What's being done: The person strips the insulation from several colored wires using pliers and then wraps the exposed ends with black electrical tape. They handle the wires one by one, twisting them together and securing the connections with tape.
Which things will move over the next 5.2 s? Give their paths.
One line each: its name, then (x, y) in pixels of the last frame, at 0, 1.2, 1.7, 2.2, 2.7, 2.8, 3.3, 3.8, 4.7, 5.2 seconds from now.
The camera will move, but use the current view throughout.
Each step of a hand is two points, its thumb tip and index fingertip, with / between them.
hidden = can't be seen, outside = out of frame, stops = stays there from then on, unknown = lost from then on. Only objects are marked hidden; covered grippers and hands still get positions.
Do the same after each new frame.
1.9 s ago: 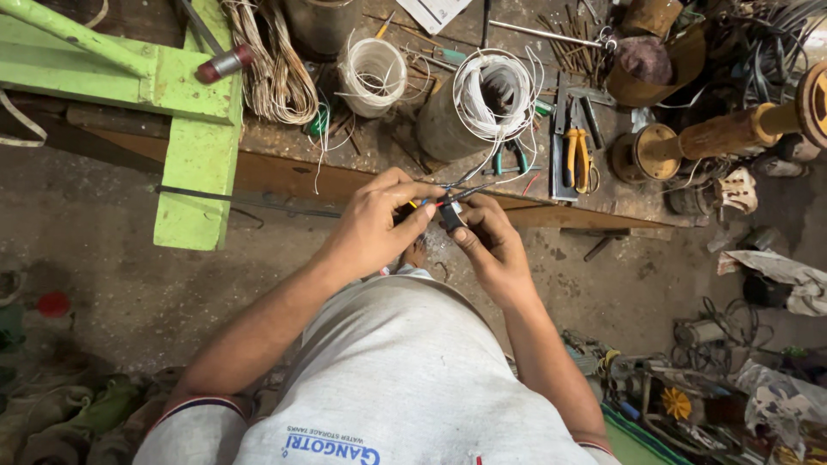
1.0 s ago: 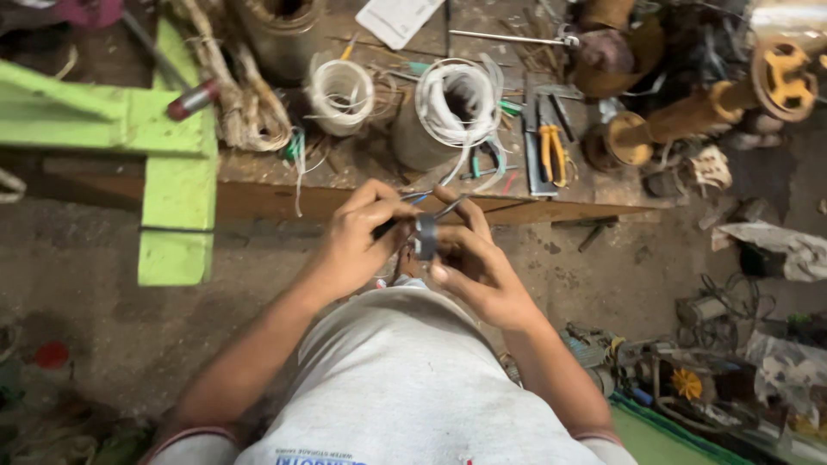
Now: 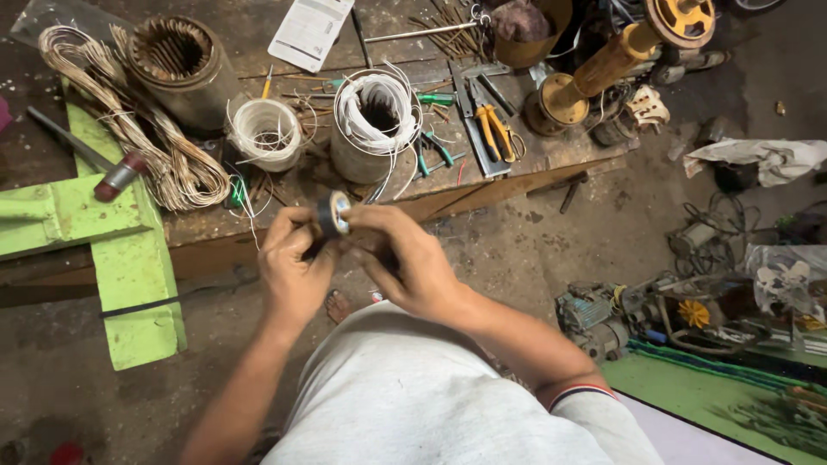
black electrical tape roll: (333, 213) (334, 194) (365, 237) (336, 205) (374, 237) (366, 234) (343, 225) (370, 243) (389, 242) (356, 225)
black cable with colored wire ends: (314, 243) (315, 229) (334, 222) (330, 235) (348, 219) (333, 243) (359, 236) (350, 233) (359, 227) (359, 242)
left hand: (341, 239)/(331, 231) (335, 222)/(321, 225) (338, 236)/(328, 228) (352, 222)/(342, 229) (347, 233)/(341, 222) (351, 249)/(350, 227) (357, 242)/(350, 235) (348, 242)/(341, 238) (364, 248)/(356, 237) (366, 236)/(354, 245)
right hand: (360, 256)/(364, 217) (375, 238)/(391, 227) (374, 248)/(387, 241) (383, 227)/(402, 215) (386, 238)/(404, 225) (386, 237)/(401, 224) (379, 236)/(383, 220) (381, 249)/(394, 238) (402, 243)/(415, 225) (384, 243)/(390, 230)

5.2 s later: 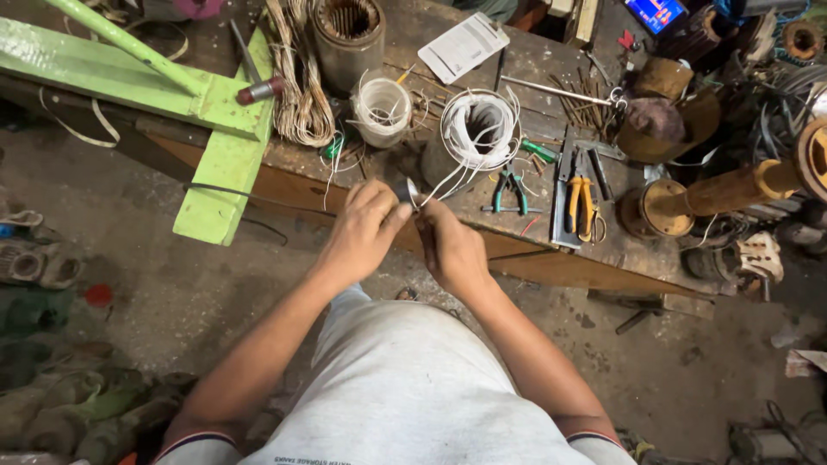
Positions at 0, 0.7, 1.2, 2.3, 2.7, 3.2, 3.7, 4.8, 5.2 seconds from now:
black electrical tape roll: (407, 195) (417, 194) (411, 186) (426, 225) (428, 229) (465, 235) (494, 196) (433, 229) (431, 231)
black cable with colored wire ends: (401, 209) (401, 203) (390, 201) (404, 205) (410, 202) (403, 202) (391, 196) (404, 214) (413, 212)
left hand: (409, 206)/(396, 211) (413, 203)/(397, 207) (409, 194)/(400, 203) (420, 203)/(407, 201) (426, 207)/(419, 200) (418, 202)/(407, 197) (390, 190)/(382, 187) (411, 232)/(408, 212) (409, 230)/(403, 219)
right hand: (422, 226)/(433, 217) (430, 221)/(439, 212) (441, 207)/(456, 200) (417, 233)/(431, 215) (418, 240)/(424, 217) (453, 251)/(454, 231) (532, 189)/(498, 191) (425, 249)/(437, 237) (420, 257)/(434, 235)

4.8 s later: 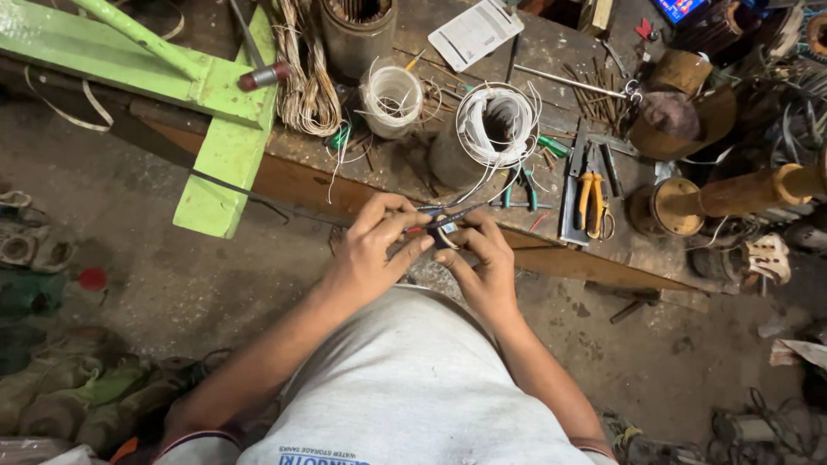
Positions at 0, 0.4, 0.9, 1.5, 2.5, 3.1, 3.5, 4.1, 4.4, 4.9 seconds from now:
black electrical tape roll: (445, 234) (443, 237) (453, 229) (447, 231) (447, 230) (451, 230) (449, 232) (452, 224) (435, 213) (433, 226)
black cable with colored wire ends: (419, 221) (427, 219) (414, 212) (426, 216) (433, 216) (433, 211) (432, 214) (422, 203) (407, 204) (417, 200)
left hand: (425, 240)/(422, 218) (422, 236)/(416, 225) (412, 225)/(417, 200) (426, 229)/(422, 218) (427, 234)/(425, 223) (429, 227)/(427, 211) (430, 230)/(425, 219) (407, 214)/(413, 200) (410, 218)/(413, 190) (410, 215)/(421, 201)
right hand: (436, 255)/(449, 242) (431, 263)/(447, 241) (448, 251)/(458, 242) (436, 254)/(448, 236) (434, 253)/(450, 231) (446, 252)/(457, 239) (440, 252)/(454, 237) (450, 244)/(457, 239) (429, 237)/(440, 227) (428, 252)/(435, 235)

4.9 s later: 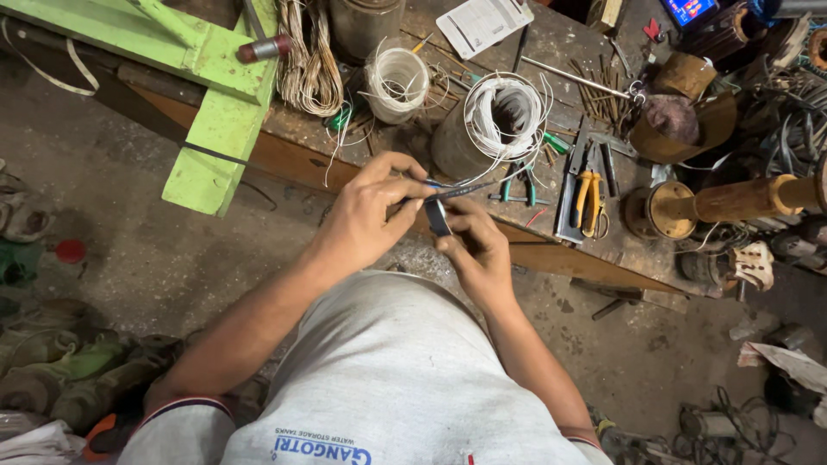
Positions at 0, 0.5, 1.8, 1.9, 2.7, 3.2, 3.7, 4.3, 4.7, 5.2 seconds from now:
black electrical tape roll: (438, 217) (437, 179) (448, 216) (433, 221) (452, 214) (425, 167) (437, 183) (430, 162) (442, 184) (443, 173)
black cable with colored wire ends: (425, 189) (424, 204) (433, 191) (428, 190) (435, 189) (406, 187) (413, 184) (408, 182) (424, 189) (413, 192)
left hand: (417, 204)/(430, 190) (436, 204)/(423, 197) (421, 200)/(428, 183) (416, 212)/(430, 197) (430, 205)/(424, 191) (428, 180)/(416, 186) (425, 189)/(419, 180) (437, 182)/(428, 191) (432, 186)/(421, 192) (442, 200)/(425, 191)
right hand: (433, 243)/(439, 226) (442, 222)/(474, 195) (437, 242)/(445, 206) (443, 247)/(473, 193) (454, 233)/(471, 218) (443, 215)/(462, 215) (441, 217)/(445, 205) (460, 215)/(474, 215) (454, 213)/(457, 202) (462, 221)/(477, 220)

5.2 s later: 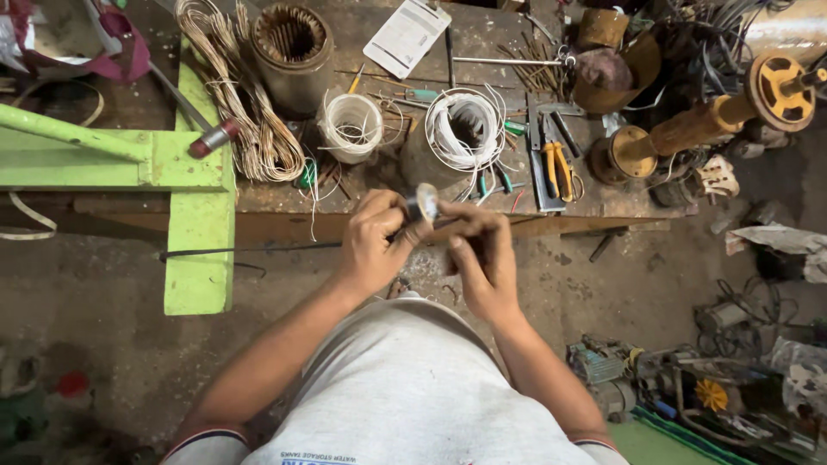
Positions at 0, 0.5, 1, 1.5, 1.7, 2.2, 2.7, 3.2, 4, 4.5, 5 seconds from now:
black electrical tape roll: (423, 203) (442, 240) (414, 206) (434, 215) (428, 208) (449, 223) (437, 224) (429, 208) (449, 225) (471, 216) (458, 243)
black cable with colored wire ends: (402, 230) (419, 219) (400, 225) (396, 229) (401, 225) (411, 220) (409, 218) (403, 228) (411, 228) stops
left hand: (431, 228)/(412, 224) (420, 229)/(413, 223) (420, 218)/(405, 227) (418, 244)/(409, 230) (427, 227)/(410, 225) (424, 232)/(420, 218) (428, 226)/(411, 220) (435, 216)/(413, 225) (441, 228)/(421, 234) (442, 231)/(422, 227) (444, 227)/(430, 222)
right hand: (456, 238)/(468, 233) (456, 247)/(474, 236) (448, 239)/(465, 236) (464, 234)/(478, 224) (461, 233)/(478, 230) (484, 227)/(494, 220) (441, 243)/(449, 232) (452, 234)/(466, 228) (448, 240)/(456, 227) (480, 216)/(480, 204) (444, 249)/(440, 237)

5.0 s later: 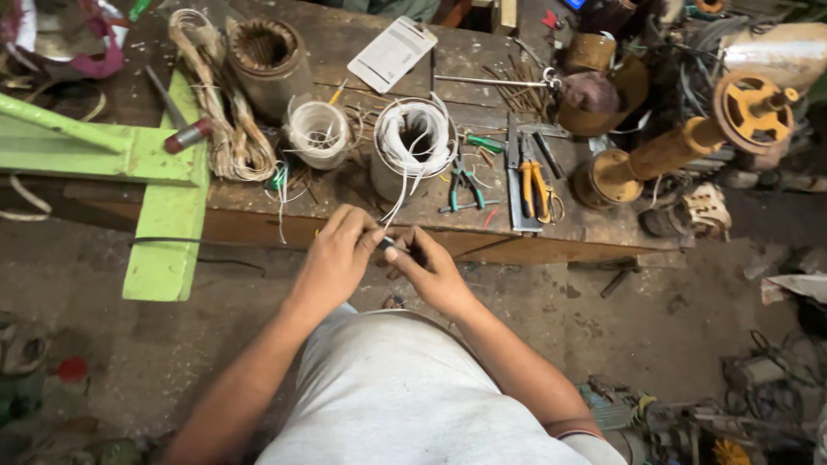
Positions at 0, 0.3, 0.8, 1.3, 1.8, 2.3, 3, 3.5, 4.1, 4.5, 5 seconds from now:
black electrical tape roll: (388, 245) (387, 247) (385, 258) (469, 198) (475, 194) (480, 190) stops
black cable with colored wire ends: (364, 232) (365, 234) (361, 241) (344, 243) (345, 226) (361, 186) (363, 231) (352, 233) (340, 235) (307, 246) (332, 268)
motor stator with white wire windings: (410, 149) (410, 149) (410, 149) (410, 149) (410, 149) (410, 149) (418, 149) (429, 146) (413, 148) stops
left hand: (379, 230)/(369, 225) (381, 233)/(367, 232) (372, 232)/(368, 238) (371, 243)/(359, 234) (369, 215)/(361, 218) (426, 163)/(411, 160) (419, 136)/(382, 99) (421, 128)/(421, 89) (351, 244)/(340, 228) (311, 259)/(296, 237) (321, 282)/(329, 259)
right hand: (388, 255)/(388, 243) (383, 257)/(376, 231) (384, 271)/(377, 261) (464, 208)/(467, 188) (418, 162)/(408, 144) (445, 86)/(434, 80) (454, 170)/(451, 160) (449, 174)/(450, 161) (424, 193)/(426, 175) (345, 236)/(353, 218) (361, 261)/(349, 247)

